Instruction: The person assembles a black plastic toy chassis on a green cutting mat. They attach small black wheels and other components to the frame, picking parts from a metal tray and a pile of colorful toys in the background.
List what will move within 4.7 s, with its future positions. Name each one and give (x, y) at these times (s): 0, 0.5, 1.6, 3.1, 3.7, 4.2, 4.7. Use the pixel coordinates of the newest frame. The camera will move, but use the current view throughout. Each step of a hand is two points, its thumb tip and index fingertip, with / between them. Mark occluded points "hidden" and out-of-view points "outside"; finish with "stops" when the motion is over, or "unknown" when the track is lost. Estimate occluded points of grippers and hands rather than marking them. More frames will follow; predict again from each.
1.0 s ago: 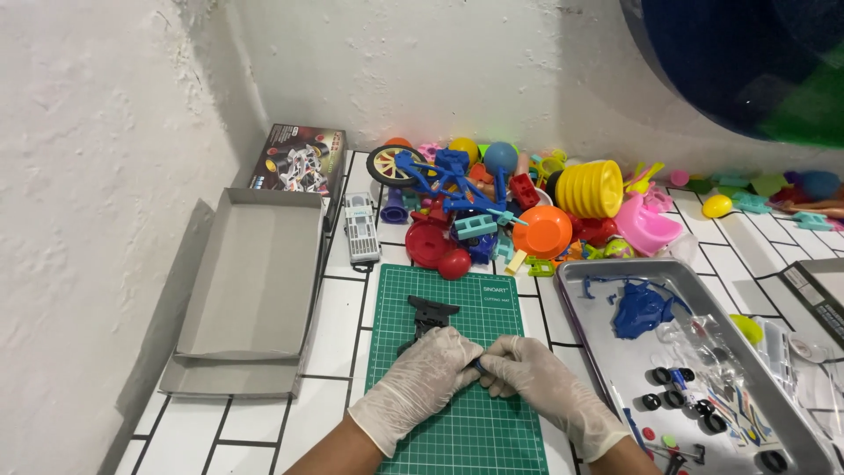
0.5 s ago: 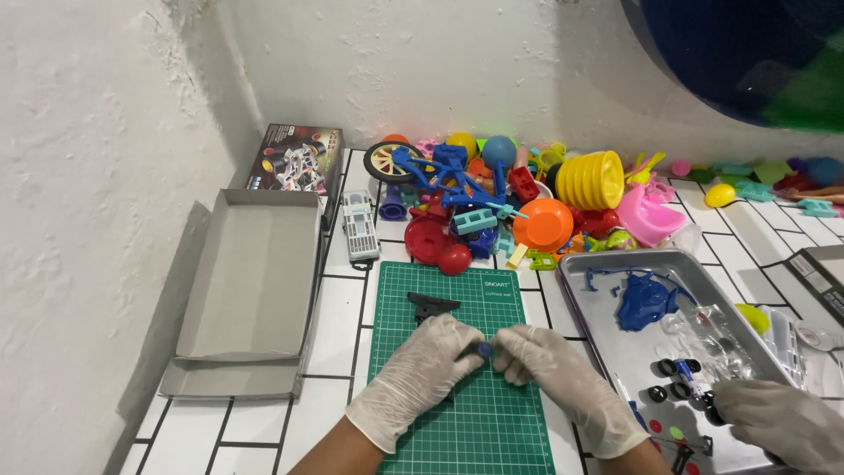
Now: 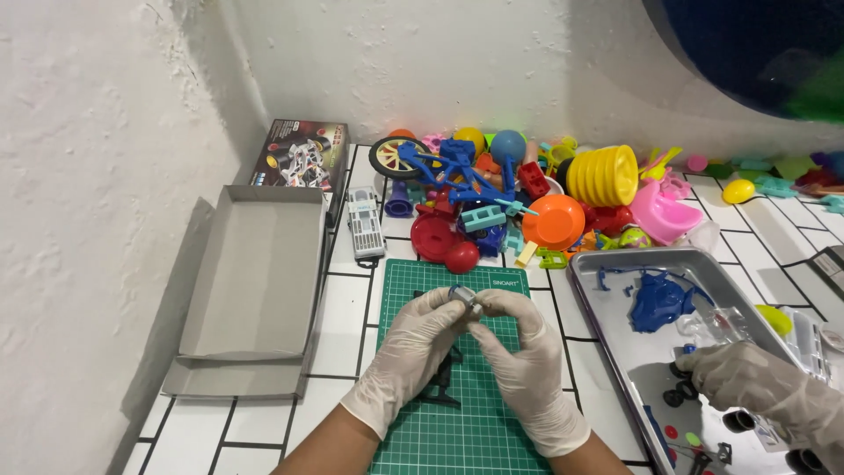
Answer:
small silver motor with blue cap: (464, 296) (470, 304) (472, 306) (472, 310) (477, 319) (483, 313) (477, 327)
left hand: (462, 305)/(470, 297) (475, 313)/(480, 305) (479, 314)/(478, 308) (479, 318)/(477, 313) (483, 333)/(482, 329) (404, 296)/(403, 308) (419, 337)/(409, 346)
right hand: (471, 323)/(481, 301) (485, 320)/(489, 309) (487, 324)/(483, 315) (490, 326)/(479, 318) (494, 322)/(477, 306) (493, 316)/(480, 296) (485, 325)/(473, 308)

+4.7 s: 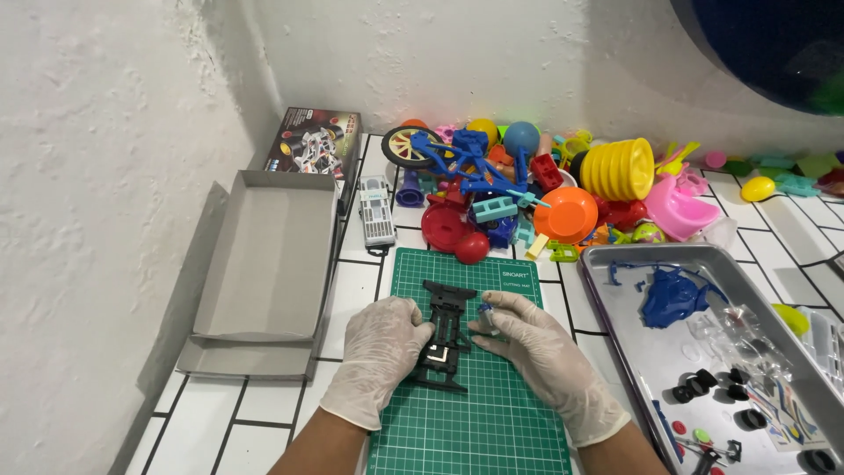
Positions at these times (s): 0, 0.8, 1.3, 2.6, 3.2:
small silver motor with blue cap: (487, 317) (506, 298) (495, 305) (470, 333) (466, 333)
black plastic toy car chassis: (443, 336) (473, 322) (470, 311) stops
left hand: (427, 326)/(418, 334) (450, 301)/(456, 309) (458, 303)/(473, 293) (461, 310)/(471, 293) (464, 312)/(475, 291)
right hand: (494, 315)/(482, 299) (516, 302)/(503, 280) (499, 315)/(490, 292) (478, 343)/(470, 321) (477, 341)/(465, 319)

